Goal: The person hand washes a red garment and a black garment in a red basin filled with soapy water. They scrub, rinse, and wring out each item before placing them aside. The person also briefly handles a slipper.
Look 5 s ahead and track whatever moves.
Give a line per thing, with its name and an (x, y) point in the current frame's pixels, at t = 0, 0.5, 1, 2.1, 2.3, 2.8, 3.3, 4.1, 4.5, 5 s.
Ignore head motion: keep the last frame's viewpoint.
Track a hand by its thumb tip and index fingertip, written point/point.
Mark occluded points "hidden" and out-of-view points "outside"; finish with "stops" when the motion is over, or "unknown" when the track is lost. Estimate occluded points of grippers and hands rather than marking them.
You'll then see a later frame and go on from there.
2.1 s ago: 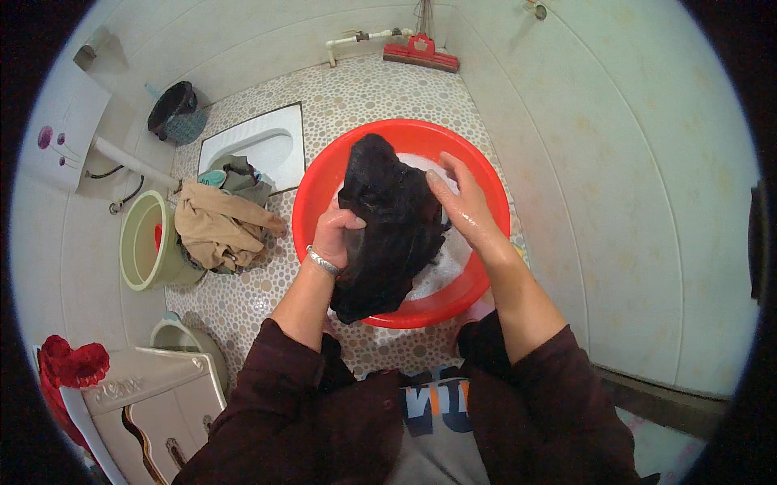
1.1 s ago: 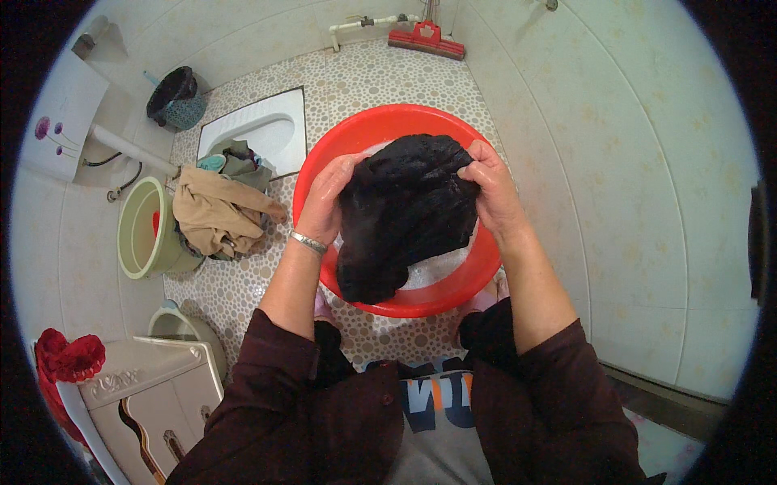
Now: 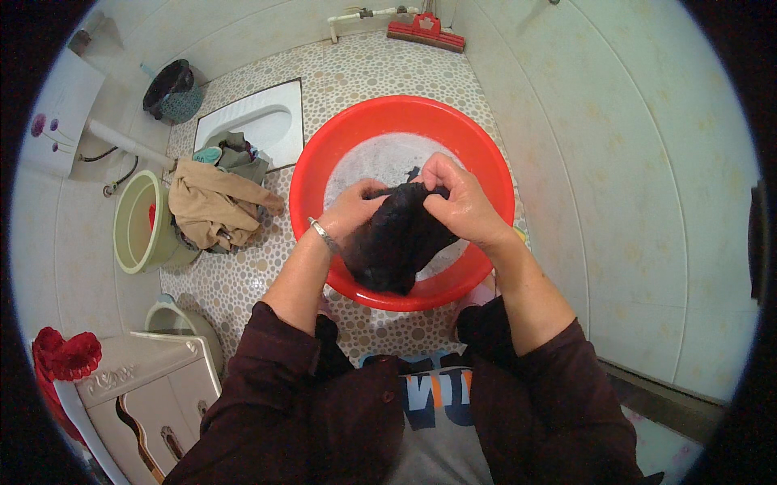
black drawstring trousers: (398, 236) (390, 216) (386, 216) (402, 234) (407, 230) (399, 238) stops
left hand: (389, 199)/(388, 194) (362, 184)/(366, 165) (332, 181)/(332, 161) (383, 216)/(375, 190) (388, 214)/(372, 203) (382, 205)/(383, 193) (394, 203)/(382, 192) (392, 216)/(390, 199) (396, 204)/(389, 199) (392, 206)/(397, 195)
right hand: (430, 199)/(431, 187) (400, 265)/(405, 248) (424, 194)/(438, 161) (431, 192)/(421, 187) (437, 190)/(424, 180) (436, 213)/(420, 196) (426, 216)/(420, 201) (417, 196)/(408, 179) (423, 186)/(422, 180) (432, 168)/(427, 165)

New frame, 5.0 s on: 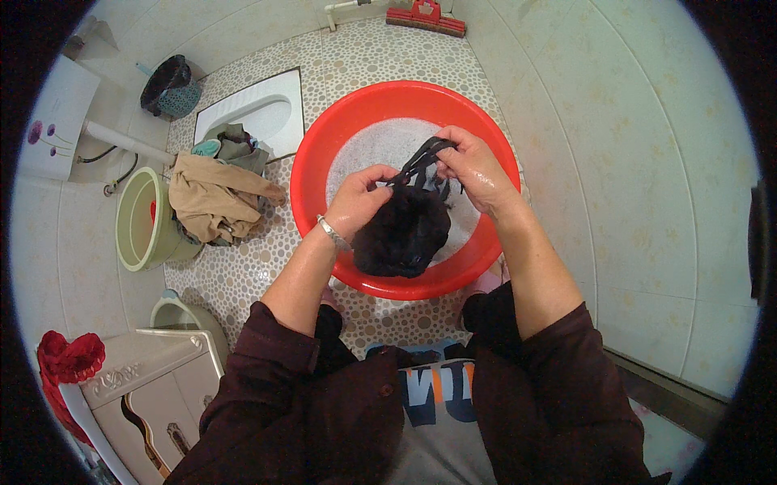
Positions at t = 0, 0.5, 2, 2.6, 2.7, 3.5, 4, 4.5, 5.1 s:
left hand: (395, 192)/(400, 181) (398, 190)/(398, 181) (397, 182)/(402, 189) (402, 186)/(404, 181) (401, 185)/(403, 181) (390, 176)/(390, 170) (397, 187)/(399, 184) (411, 205)/(411, 206) (402, 190)/(413, 192)
right hand: (435, 152)/(430, 149) (437, 144)/(431, 149) (423, 162)/(415, 158) (423, 161)/(414, 155) (423, 161)/(415, 155) (425, 173)/(426, 170) (412, 185)/(412, 178) (410, 184)/(405, 177) (409, 171)/(410, 178)

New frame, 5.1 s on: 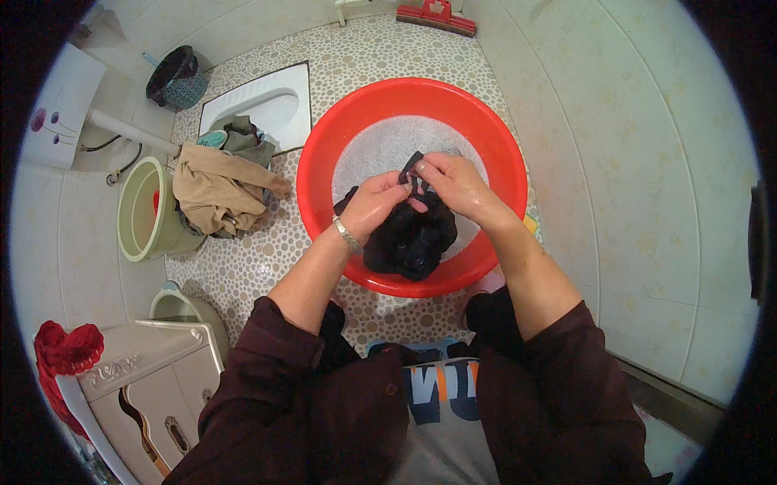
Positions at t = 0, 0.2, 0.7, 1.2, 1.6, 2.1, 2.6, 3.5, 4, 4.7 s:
left hand: (411, 187)/(422, 188) (411, 183)/(424, 179) (411, 188)/(419, 184) (406, 183)/(413, 185) (402, 168)/(408, 178) (408, 179)/(407, 181) (389, 166)/(397, 171) (376, 161)/(384, 163) (388, 193)/(407, 163) (407, 179)/(407, 183)
right hand: (419, 167)/(419, 175) (410, 179)/(405, 180) (414, 189)/(412, 188) (419, 192)/(422, 193) (420, 186)/(422, 186) (420, 182)/(420, 177) (425, 165)/(427, 168) (422, 182)/(422, 186) (425, 173)/(423, 180) (421, 172)/(419, 180)

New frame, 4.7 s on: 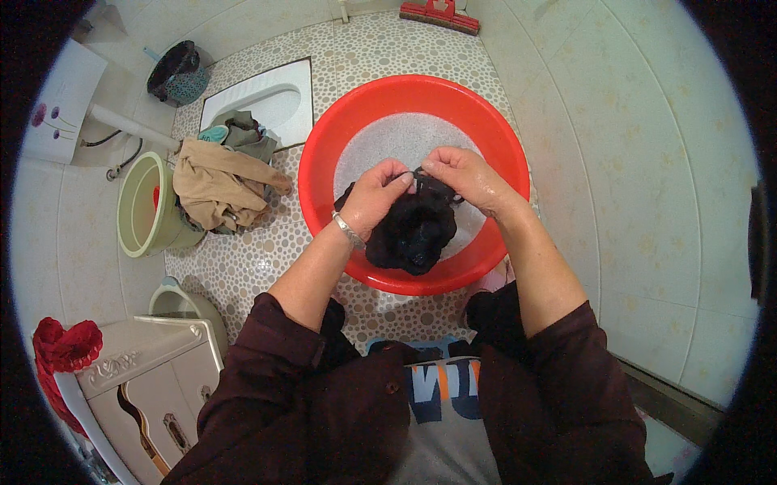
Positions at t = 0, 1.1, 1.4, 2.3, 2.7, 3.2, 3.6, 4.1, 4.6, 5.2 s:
black drawstring trousers: (412, 228) (412, 228) (407, 226) (405, 205) (416, 197) (383, 203) (407, 181) (425, 211) (416, 159) (412, 213)
left hand: (411, 177)/(410, 181) (402, 169)/(403, 177) (387, 159)/(389, 167) (386, 185)/(376, 147) (359, 177)/(354, 160) (333, 153)/(331, 149) (307, 103)/(301, 98) unknown
right hand: (425, 169)/(423, 177) (433, 176)/(436, 171) (430, 182)/(432, 178) (430, 158)/(432, 154) (455, 143)/(458, 147) (445, 250)/(442, 232) (491, 164)/(482, 149) unknown

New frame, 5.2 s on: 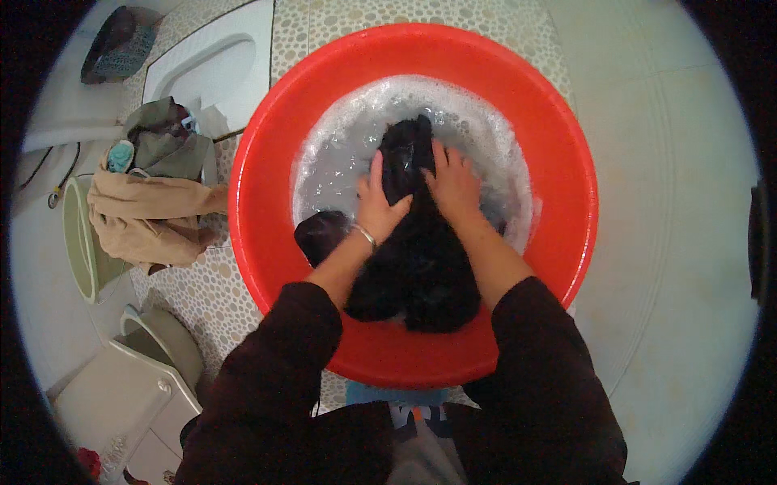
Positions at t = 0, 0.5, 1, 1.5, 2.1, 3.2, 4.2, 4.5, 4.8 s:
black drawstring trousers: (413, 242) (420, 263) (406, 254) (408, 269) (410, 261) (415, 262) (420, 264) (430, 244) (416, 257)
left hand: (409, 201)/(376, 157) (380, 209)/(373, 204) (387, 210)/(383, 213) (381, 227)/(368, 215) (391, 225)/(385, 222) (407, 240)/(396, 210) (408, 241)/(389, 223) (397, 228)/(395, 201) (403, 196)/(405, 149)
right hand: (421, 176)/(435, 147) (448, 247)/(442, 225) (370, 165)/(386, 160) (416, 284)/(416, 264) (384, 164)/(397, 160) (401, 164)/(411, 162) (401, 183)/(414, 181) (460, 161)/(450, 150) (462, 207)/(438, 171)

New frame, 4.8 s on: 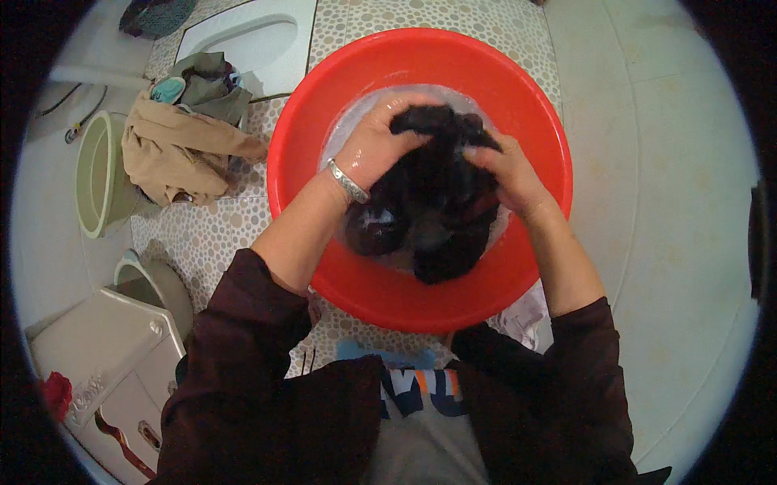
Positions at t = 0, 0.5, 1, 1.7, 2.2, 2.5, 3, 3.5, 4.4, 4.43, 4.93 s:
black drawstring trousers: (431, 188) (485, 179) (432, 207) (408, 222) (415, 181) (436, 173) (431, 179) (420, 212) (404, 236) (406, 229) (400, 235)
left hand: (427, 141)/(432, 109) (376, 154)/(432, 160) (433, 208)/(463, 167) (393, 198)/(367, 211) (389, 177)/(389, 153) (414, 183)/(413, 139) (413, 203)/(437, 169) (411, 239)/(403, 233) (396, 207)/(399, 194) (398, 218)/(402, 201) (387, 217)/(383, 214)
right hand: (468, 151)/(451, 130) (571, 144)/(517, 133) (486, 224)/(476, 231) (445, 202)/(441, 199) (483, 140)/(483, 133) (504, 119)/(491, 116) (463, 125)/(477, 113) (466, 139)/(477, 136) (403, 152)/(407, 153) (407, 146)/(411, 144) (410, 245)/(415, 232)

